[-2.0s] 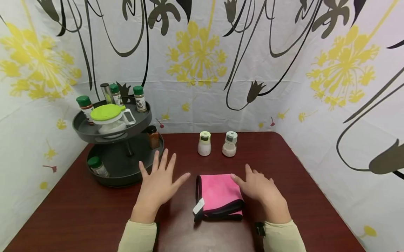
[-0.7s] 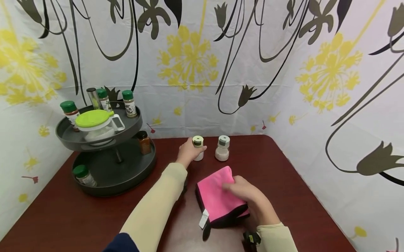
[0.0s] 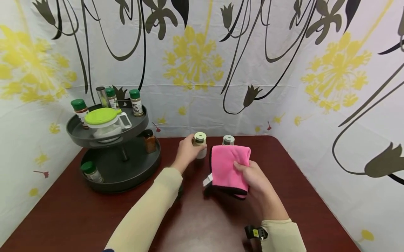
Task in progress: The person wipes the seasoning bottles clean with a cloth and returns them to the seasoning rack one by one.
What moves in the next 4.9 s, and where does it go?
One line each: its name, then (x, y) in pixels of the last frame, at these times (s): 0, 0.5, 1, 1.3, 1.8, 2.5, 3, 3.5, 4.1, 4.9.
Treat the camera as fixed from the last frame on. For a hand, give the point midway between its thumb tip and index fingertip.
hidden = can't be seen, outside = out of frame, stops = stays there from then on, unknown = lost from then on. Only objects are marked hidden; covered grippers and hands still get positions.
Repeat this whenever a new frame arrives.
pink cloth with black trim: (229, 170) (216, 145) (196, 160) (198, 166) (197, 165) (195, 164) (194, 166) (194, 166) (196, 163) (192, 170)
seasoning bottle with pale yellow cap: (200, 145) (201, 155) (191, 173) hidden hidden hidden hidden (187, 180) (187, 174) (183, 184)
left hand: (205, 141) (210, 149) (197, 177) (194, 177) (191, 176) (196, 182) (191, 183) (194, 183) (196, 175) (196, 179)
right hand: (235, 164) (218, 148) (203, 162) (201, 168) (201, 170) (204, 165) (201, 166) (202, 167) (202, 163) (201, 167)

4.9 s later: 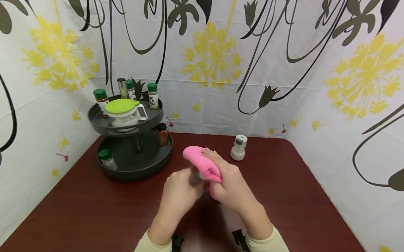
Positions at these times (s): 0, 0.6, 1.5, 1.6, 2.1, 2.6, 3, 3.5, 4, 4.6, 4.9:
pink cloth with black trim: (205, 166) (213, 162) (220, 166) (222, 164) (215, 178) (216, 171) (224, 164) (217, 178) (219, 163) (220, 165) (217, 166)
seasoning bottle with pale yellow cap: (196, 179) (201, 172) (202, 165) (204, 166) (199, 162) (200, 161) (206, 167) (200, 162) (202, 163) (204, 164) (201, 160)
left hand: (208, 176) (211, 171) (210, 157) (213, 160) (208, 156) (209, 156) (215, 160) (207, 154) (212, 157) (213, 157) (210, 155)
right hand: (214, 164) (215, 164) (219, 168) (221, 166) (215, 170) (215, 171) (224, 161) (215, 169) (217, 165) (219, 163) (214, 169)

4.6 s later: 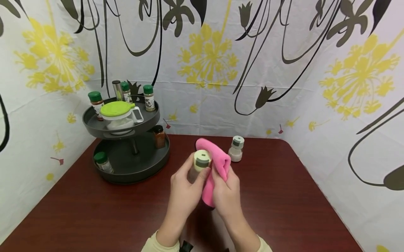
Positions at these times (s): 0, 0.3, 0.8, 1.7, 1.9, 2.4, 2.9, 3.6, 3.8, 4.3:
pink cloth with black trim: (216, 167) (213, 168) (210, 182) (219, 173) (218, 168) (221, 166) (214, 182) (208, 181) (212, 177) (206, 184)
seasoning bottle with pale yellow cap: (199, 166) (197, 162) (192, 162) (202, 170) (200, 165) (203, 167) (199, 167) (192, 163) stops
left hand: (209, 159) (206, 156) (201, 154) (206, 161) (205, 159) (207, 161) (201, 159) (193, 157) stops
right hand: (215, 165) (210, 171) (209, 173) (220, 166) (219, 165) (220, 162) (214, 170) (207, 174) (211, 168) (205, 175)

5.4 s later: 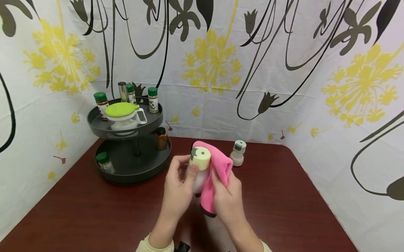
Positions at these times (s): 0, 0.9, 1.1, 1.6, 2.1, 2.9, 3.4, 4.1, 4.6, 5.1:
pink cloth with black trim: (216, 173) (212, 172) (211, 175) (209, 178) (209, 182) (214, 173) (216, 174) (213, 179) (217, 172) (214, 175)

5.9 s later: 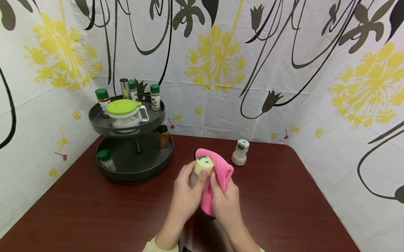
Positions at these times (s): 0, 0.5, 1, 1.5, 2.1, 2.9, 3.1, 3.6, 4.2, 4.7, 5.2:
pink cloth with black trim: (216, 178) (215, 179) (217, 176) (211, 186) (214, 179) (216, 184) (214, 188) (217, 178) (222, 175) (221, 178) (218, 181)
seasoning bottle with pale yellow cap: (201, 172) (200, 172) (201, 171) (194, 170) (199, 169) (201, 175) (201, 179) (202, 177) (204, 172) (201, 171) (199, 171)
right hand: (214, 174) (213, 174) (215, 174) (208, 181) (211, 177) (212, 179) (211, 183) (217, 175) stops

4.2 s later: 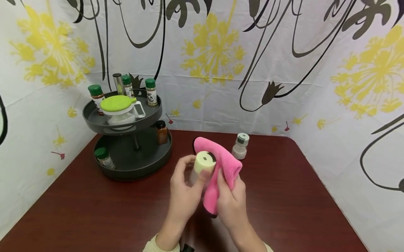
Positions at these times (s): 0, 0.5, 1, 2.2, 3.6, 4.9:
pink cloth with black trim: (221, 172) (220, 175) (216, 178) (210, 189) (213, 176) (210, 181)
seasoning bottle with pale yellow cap: (203, 169) (199, 169) (197, 169) (194, 164) (194, 164) (194, 170)
left hand: (208, 163) (207, 166) (207, 165) (203, 162) (202, 157) (197, 158)
right hand: (219, 170) (218, 171) (217, 169) (210, 173) (208, 181) (205, 181)

